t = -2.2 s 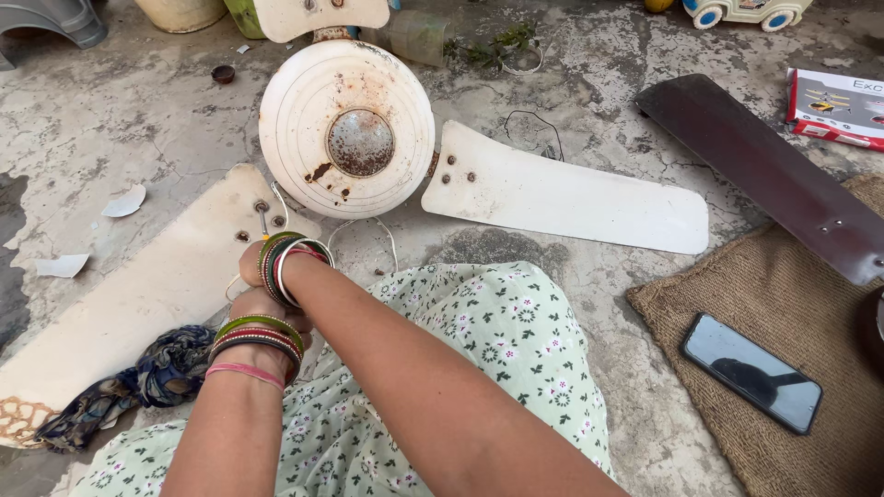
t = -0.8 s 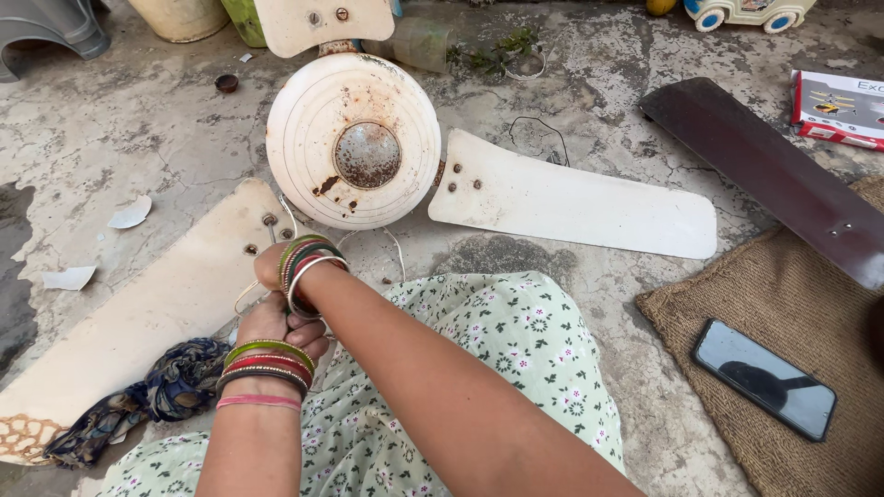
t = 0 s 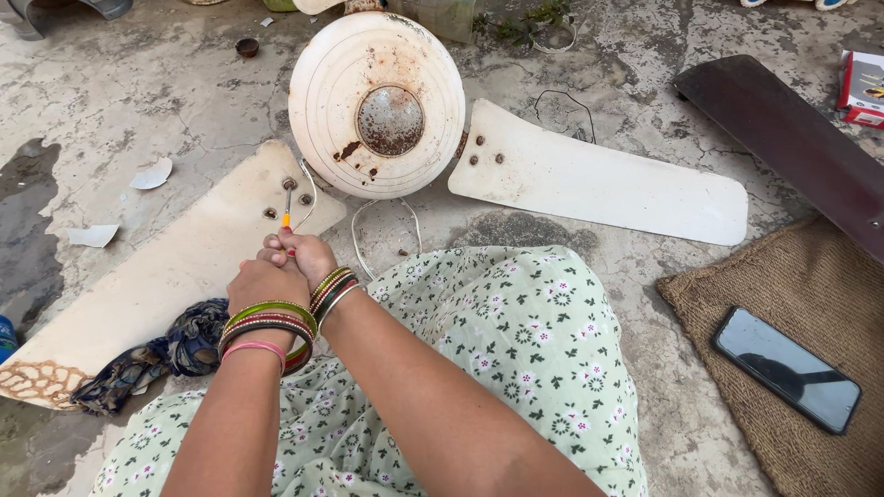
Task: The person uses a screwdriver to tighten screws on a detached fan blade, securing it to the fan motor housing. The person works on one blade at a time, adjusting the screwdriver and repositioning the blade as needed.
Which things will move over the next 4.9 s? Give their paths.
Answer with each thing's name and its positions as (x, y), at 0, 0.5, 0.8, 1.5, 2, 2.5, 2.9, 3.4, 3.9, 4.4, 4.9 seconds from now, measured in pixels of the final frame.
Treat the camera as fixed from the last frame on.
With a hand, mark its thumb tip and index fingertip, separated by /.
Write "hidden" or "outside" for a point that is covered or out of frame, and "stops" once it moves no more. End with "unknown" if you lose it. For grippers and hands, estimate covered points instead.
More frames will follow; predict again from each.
left hand: (288, 254)/(280, 275) (296, 235)/(319, 250) (291, 234)/(312, 265) (292, 266)/(271, 273) (288, 265)/(306, 278) (307, 278)/(278, 299) (300, 279)/(285, 300) (296, 278)/(286, 292) (298, 277)/(288, 295) (297, 278)/(288, 294) (287, 260)/(284, 274)
right hand: (280, 228)/(277, 242) (274, 222)/(277, 242) (282, 234)/(276, 245) (271, 246)/(254, 263) (273, 244)/(273, 268) (291, 253)/(284, 262) (287, 253)/(280, 269) (282, 246)/(278, 265) (285, 253)/(281, 271) (283, 248)/(279, 269) (277, 243)/(266, 263)

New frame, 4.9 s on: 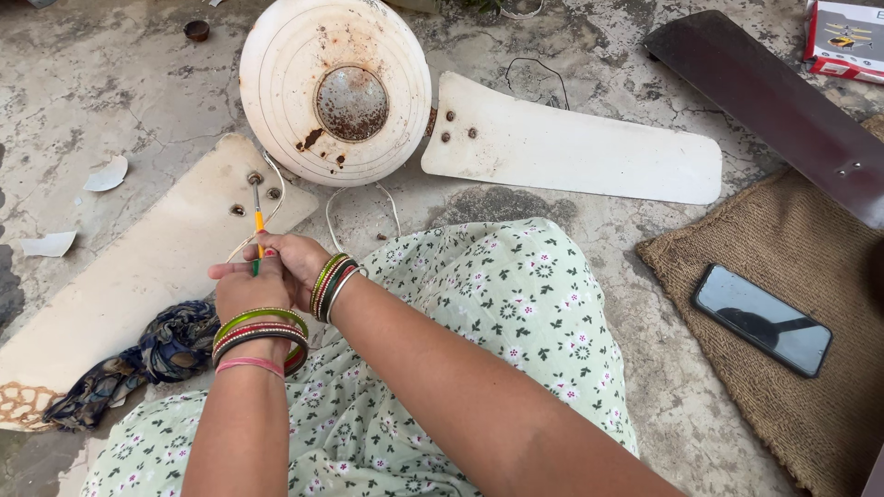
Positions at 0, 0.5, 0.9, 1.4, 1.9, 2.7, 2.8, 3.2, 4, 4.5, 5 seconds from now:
green and yellow screwdriver: (260, 233) (265, 227) (264, 227) (273, 227) (261, 242) (262, 234) (264, 228) (279, 227) (274, 233) (278, 214) (266, 228)
left hand: (270, 249)/(269, 264) (266, 253)/(279, 259) (266, 239)/(292, 261) (289, 254)/(278, 265) (265, 255)/(278, 264) (274, 254)/(274, 261) (273, 249)/(282, 267) (281, 254)/(294, 268) (294, 263)/(276, 283) (290, 257)/(302, 271) (280, 265)/(258, 273)
right hand: (258, 232)/(249, 254) (240, 266)/(256, 279) (253, 235)/(257, 257) (264, 238)/(252, 248) (257, 253)/(253, 264) (260, 247)/(254, 259) (263, 242)/(254, 257) (268, 246)/(270, 261) (266, 231)/(259, 249) (265, 233)/(270, 252) (253, 235)/(253, 252)

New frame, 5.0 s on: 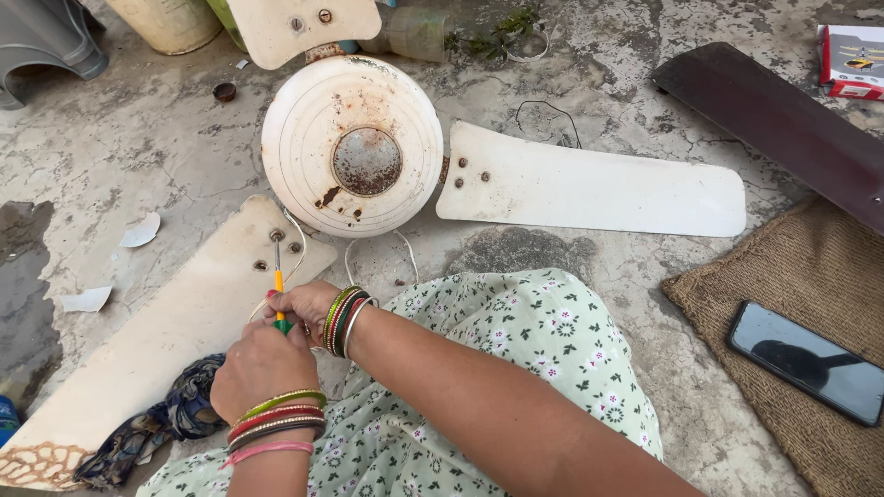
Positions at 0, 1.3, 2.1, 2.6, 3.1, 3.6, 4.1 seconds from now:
green and yellow screwdriver: (279, 290) (274, 297) (274, 298) (263, 309) (262, 306) (267, 299) (257, 310)
left hand: (293, 329)/(272, 338) (290, 326)/(280, 339) (291, 332)/(274, 351) (255, 318)/(289, 328) (278, 330)/(265, 345) (282, 327)/(279, 337) (249, 325)/(270, 324)
right hand: (267, 295)/(267, 311) (266, 298)/(282, 307) (264, 300)/(265, 308) (254, 305)/(261, 316) (251, 306)/(258, 313) (258, 299)/(259, 309) (252, 293)/(246, 304)

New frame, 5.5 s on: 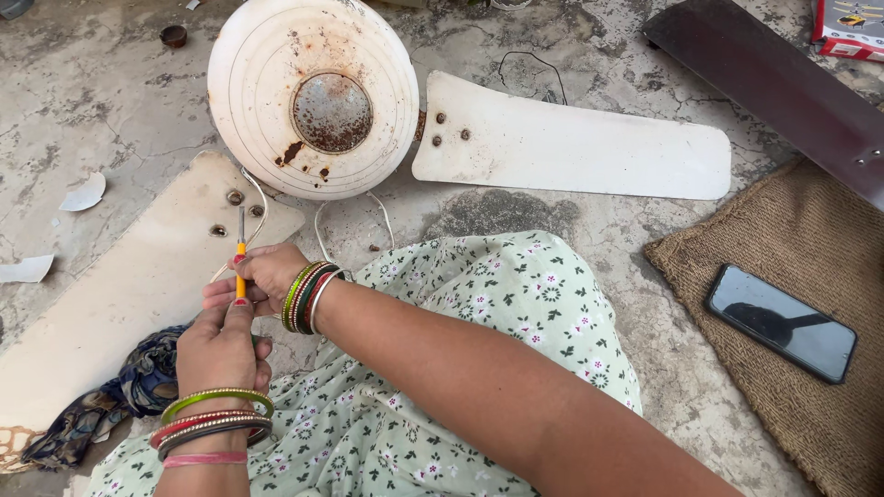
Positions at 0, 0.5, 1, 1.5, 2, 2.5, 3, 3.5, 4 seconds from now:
green and yellow screwdriver: (240, 272) (245, 260) (248, 264) (250, 264) (243, 264) (241, 265) (268, 260) (352, 191) (412, 201)
left hand: (244, 299)/(253, 297) (254, 288)/(256, 285) (255, 282)/(266, 289) (255, 287)/(261, 300) (253, 286)/(255, 290) (225, 279)/(236, 274) (268, 292)/(275, 299) (276, 285)/(281, 272) (351, 254)/(355, 240)
right hand: (233, 262)/(225, 267) (244, 249)/(233, 247) (243, 239)/(213, 259) (238, 249)/(228, 263) (239, 238)/(213, 261) (237, 257)/(225, 271) (265, 248)/(249, 254) (358, 200)/(361, 216) (411, 209)/(424, 216)

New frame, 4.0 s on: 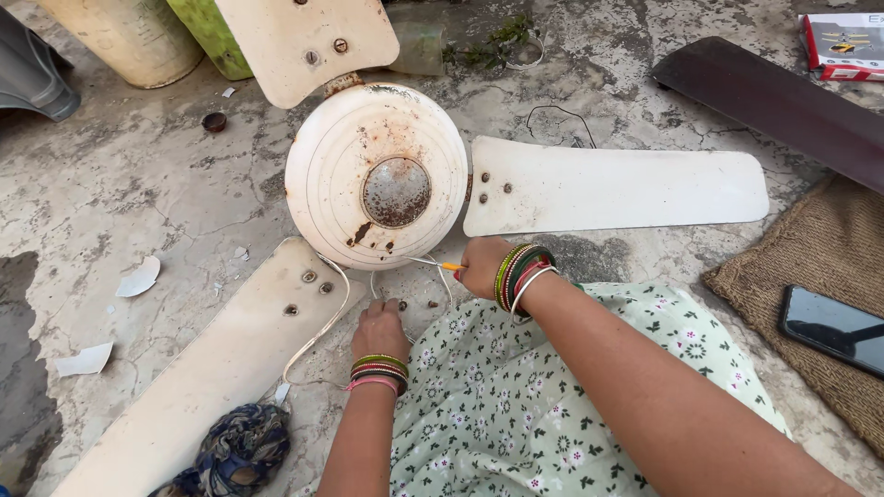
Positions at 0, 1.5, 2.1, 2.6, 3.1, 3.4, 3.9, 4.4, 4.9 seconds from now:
green and yellow screwdriver: (454, 268) (467, 235) (461, 173) (437, 177) (440, 178) (428, 197) (310, 318) (285, 336) (225, 296)
white electrical wire: (331, 320) (331, 320) (331, 320) (331, 320) (331, 320) (331, 320) (331, 320) (326, 304) (313, 320)
left hand: (393, 325)/(395, 309) (488, 267)/(456, 251) (468, 212)/(446, 205) (444, 211)/(425, 203) (442, 216)/(423, 207) (430, 240)/(410, 228) (332, 362)/(311, 353) (310, 376)/(284, 367) (262, 327)/(239, 328)
right hand: (455, 277)/(467, 282) (467, 213)/(466, 223) (519, 154)/(530, 148) (511, 155)/(527, 153) (511, 152)/(527, 154) (505, 148)/(520, 141) (397, 240)/(404, 237) (333, 297)/(326, 278) (320, 284)/(319, 279)

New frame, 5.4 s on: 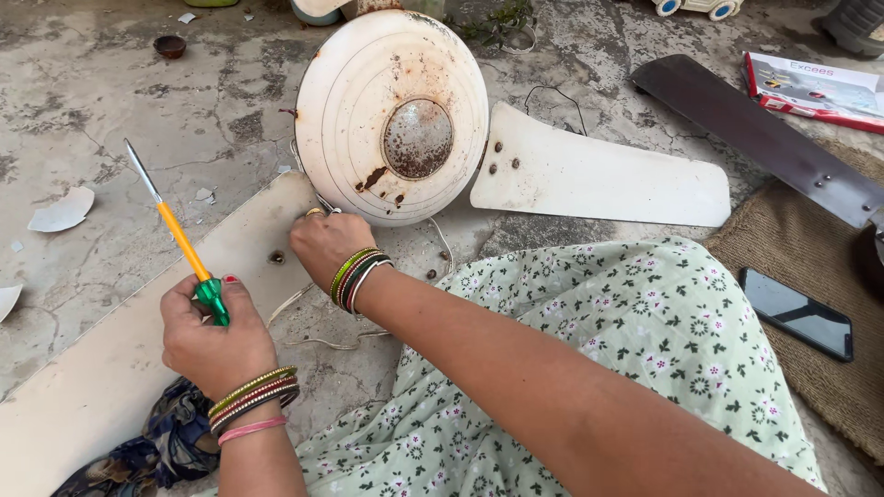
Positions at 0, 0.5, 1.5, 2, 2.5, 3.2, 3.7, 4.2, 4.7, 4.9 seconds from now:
green and yellow screwdriver: (184, 242) (141, 251) (218, 235) (308, 283) (350, 291) (348, 291) (349, 294) (342, 284) (334, 299) (330, 289)
white electrical wire: (304, 291) (381, 237) stops
left hand: (230, 280)/(202, 283) (199, 289)/(171, 290) (258, 278)/(230, 277) (329, 332)/(301, 320) (368, 317)/(357, 311) (371, 310)/(364, 304) (369, 303)/(372, 301) (359, 293)/(363, 300) (376, 320)/(351, 338) (377, 313)/(347, 336)
right hand: (315, 240)/(315, 242) (234, 215)/(194, 175) (361, 275)/(349, 263) (383, 278)/(340, 260) (349, 276)/(334, 254) (344, 276)/(329, 256) (340, 274)/(339, 255) (328, 275)/(316, 290) (310, 284)/(309, 298) (307, 286)/(306, 302)

